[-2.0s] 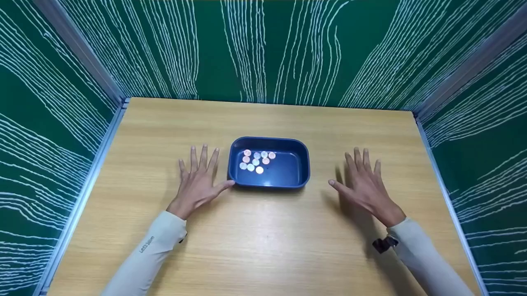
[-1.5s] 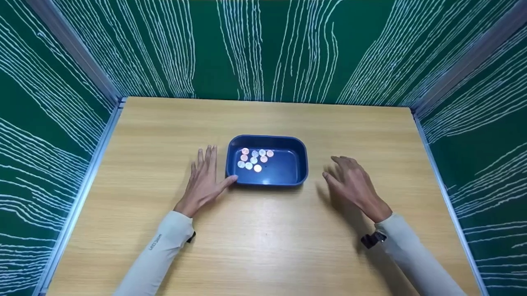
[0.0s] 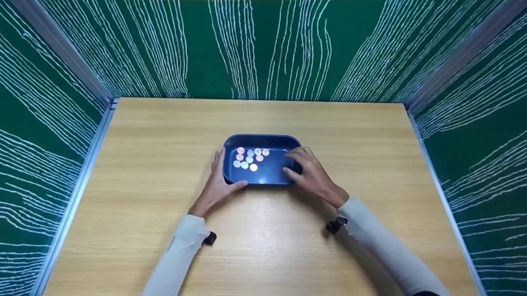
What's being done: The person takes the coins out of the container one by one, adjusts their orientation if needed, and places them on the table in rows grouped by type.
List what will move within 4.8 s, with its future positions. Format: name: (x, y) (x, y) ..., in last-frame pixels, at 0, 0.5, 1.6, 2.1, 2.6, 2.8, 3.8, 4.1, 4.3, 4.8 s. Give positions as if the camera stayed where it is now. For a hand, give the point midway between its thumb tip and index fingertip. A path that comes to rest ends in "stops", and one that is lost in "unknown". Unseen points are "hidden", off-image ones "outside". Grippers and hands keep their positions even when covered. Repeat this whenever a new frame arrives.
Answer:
copper coin: (254, 168) (254, 168) (254, 168) (254, 168) (255, 169) (256, 169) (274, 163) (286, 166) (293, 169) (309, 178)
right hand: (294, 161) (282, 162) (267, 162) (263, 164) (265, 167) (266, 167) (285, 161) (297, 164) (305, 168) (322, 176)

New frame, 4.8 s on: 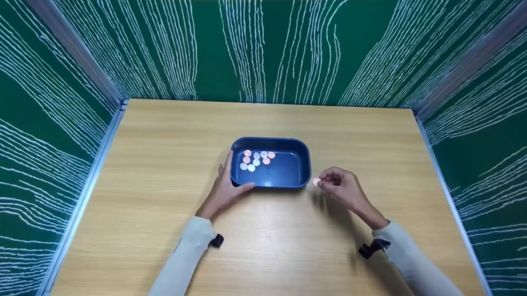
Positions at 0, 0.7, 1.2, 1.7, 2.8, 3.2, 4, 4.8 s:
right hand: (329, 181) (327, 182) (327, 183) (327, 182) (312, 157) (297, 156) (281, 159) (277, 163)

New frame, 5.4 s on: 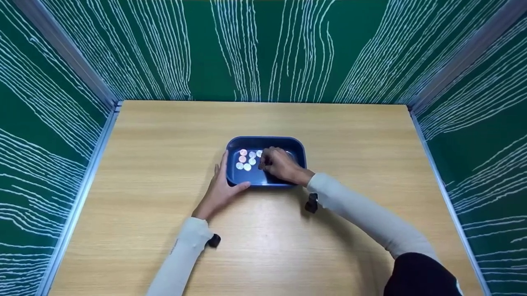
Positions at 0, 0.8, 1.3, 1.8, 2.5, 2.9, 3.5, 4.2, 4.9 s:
copper coin: (263, 163) (266, 161) (283, 162) (295, 159) (322, 162) (317, 170) (309, 171) (318, 180) (319, 181)
right hand: (273, 164) (279, 160) (294, 160) (306, 157) (333, 158) (328, 168) (321, 169) (329, 178) (331, 168)

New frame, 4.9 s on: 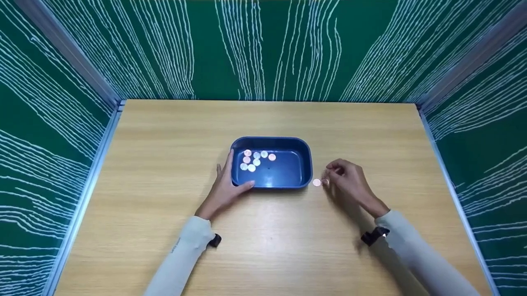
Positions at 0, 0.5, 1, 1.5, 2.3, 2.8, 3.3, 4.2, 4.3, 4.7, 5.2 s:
copper coin: (272, 157) (272, 157) (272, 157) (272, 157) (271, 159) (273, 169) (275, 171) (300, 163) (302, 163) (307, 163) (324, 168)
right hand: (338, 169) (324, 154) (303, 152) (289, 155) (281, 157) (283, 166) (285, 169) (310, 161) (312, 161) (318, 160) (335, 167)

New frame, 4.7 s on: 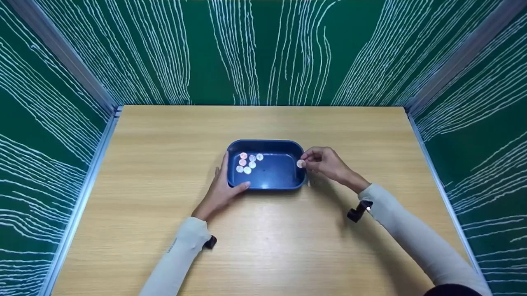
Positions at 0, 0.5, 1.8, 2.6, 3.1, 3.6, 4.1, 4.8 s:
copper coin: (301, 164) (317, 169) (326, 182) (326, 182) (326, 182) (326, 182) (326, 182) hidden
right hand: (311, 161) (327, 168) (337, 181) (337, 179) (330, 172) (318, 160) (304, 153) (279, 153)

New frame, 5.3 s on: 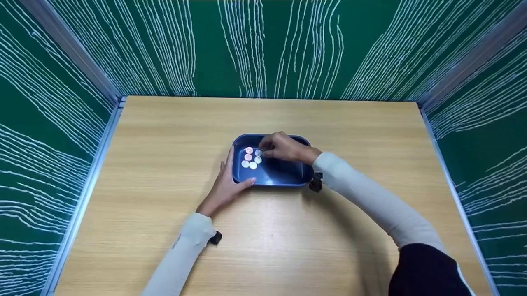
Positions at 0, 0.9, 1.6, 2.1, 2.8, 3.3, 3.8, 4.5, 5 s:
copper coin: (248, 157) (248, 157) (248, 157) (248, 158) (257, 155) (265, 154) (281, 154) (294, 157) (304, 158)
right hand: (271, 150) (256, 153) (257, 156) (257, 156) (262, 157) (276, 153) (292, 154) (305, 155) (313, 156)

